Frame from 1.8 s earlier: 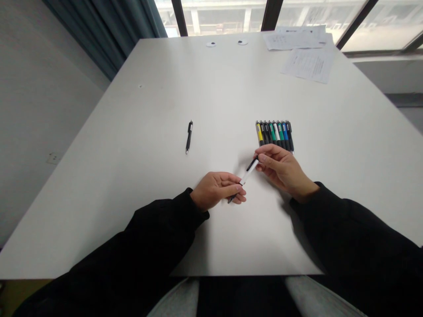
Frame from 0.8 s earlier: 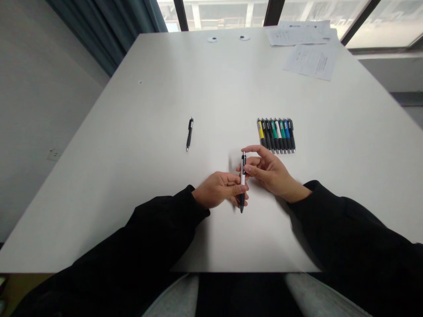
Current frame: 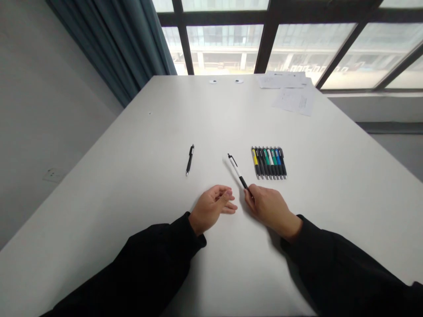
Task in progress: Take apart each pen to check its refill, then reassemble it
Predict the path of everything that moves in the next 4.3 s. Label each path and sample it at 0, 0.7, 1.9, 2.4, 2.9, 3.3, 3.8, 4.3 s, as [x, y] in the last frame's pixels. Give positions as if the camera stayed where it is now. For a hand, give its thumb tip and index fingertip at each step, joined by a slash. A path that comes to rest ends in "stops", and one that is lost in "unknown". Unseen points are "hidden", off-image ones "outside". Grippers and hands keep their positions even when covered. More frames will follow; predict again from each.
white click pen with black grip: [239, 173] [252, 163] stops
black click pen: [190, 160] [190, 160] [226, 181] [224, 178] [227, 177] [230, 177] stops
left hand: [235, 190]/[232, 193] [236, 192]/[231, 203] [214, 184]/[219, 180] [213, 183]/[210, 176] [210, 179]/[208, 175] [210, 177]/[211, 176] [209, 176]/[210, 183] [211, 176]/[210, 186]
right hand: [246, 192]/[251, 199] [253, 177]/[256, 186] [246, 183]/[245, 177] [250, 181]/[251, 180] [252, 179]/[252, 180] [254, 177]/[254, 179] [255, 177]/[255, 182] [255, 177]/[255, 185]

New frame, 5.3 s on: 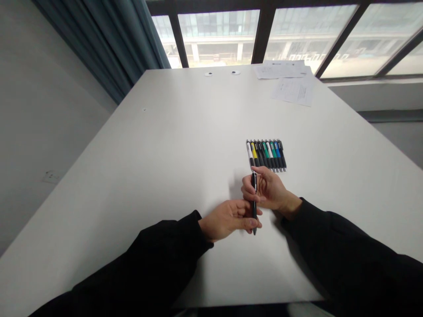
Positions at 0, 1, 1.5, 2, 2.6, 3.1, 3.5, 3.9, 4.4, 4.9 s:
black click pen: [254, 203] [251, 202] [214, 197] [212, 190] [212, 188] [211, 185] [211, 186] [206, 183] stops
silver pen tip cone: hidden hidden hidden [238, 189] [239, 188] [238, 185] [238, 187] [246, 183] stops
left hand: [262, 225]/[261, 216] [258, 222]/[257, 215] [237, 196]/[227, 201] [226, 180]/[218, 198] [226, 178]/[224, 203] [225, 176]/[227, 201] [225, 176]/[224, 199] [220, 173]/[215, 193] [223, 176]/[217, 196] [222, 177]/[216, 196]
right hand: [251, 167]/[254, 190] [248, 168]/[242, 189] [238, 190]/[248, 205] [237, 193]/[237, 200] [236, 194]/[237, 185] [237, 191]/[236, 185] [238, 192]/[238, 188] [247, 186]/[245, 184] [242, 189]/[237, 183] [245, 191]/[247, 193]

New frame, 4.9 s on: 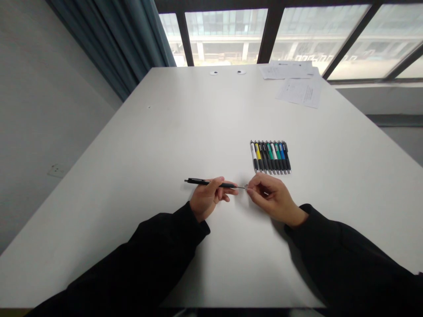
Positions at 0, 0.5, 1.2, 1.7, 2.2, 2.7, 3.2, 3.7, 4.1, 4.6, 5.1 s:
black click pen: [211, 183] [209, 183] [208, 182] [208, 182] [210, 183] [200, 178] [201, 178] [209, 183] [232, 190] [239, 191] [242, 189]
left hand: [226, 177]/[219, 196] [225, 176]/[227, 186] [223, 174]/[224, 184] [223, 175]/[221, 188] [229, 176]/[232, 186] [216, 167]/[208, 188] [217, 169]/[213, 183] [227, 174]/[226, 190] [236, 188]/[231, 190] [229, 193]/[232, 190] [225, 188]/[229, 185]
right hand: [248, 192]/[250, 194] [251, 190]/[254, 192] [251, 191]/[251, 191] [250, 190]/[255, 191] [252, 192]/[250, 192] [259, 195]/[261, 196] [258, 193]/[262, 194] [255, 194]/[258, 191] [256, 198]/[257, 197] [264, 197]/[264, 197] [264, 195]/[264, 194]

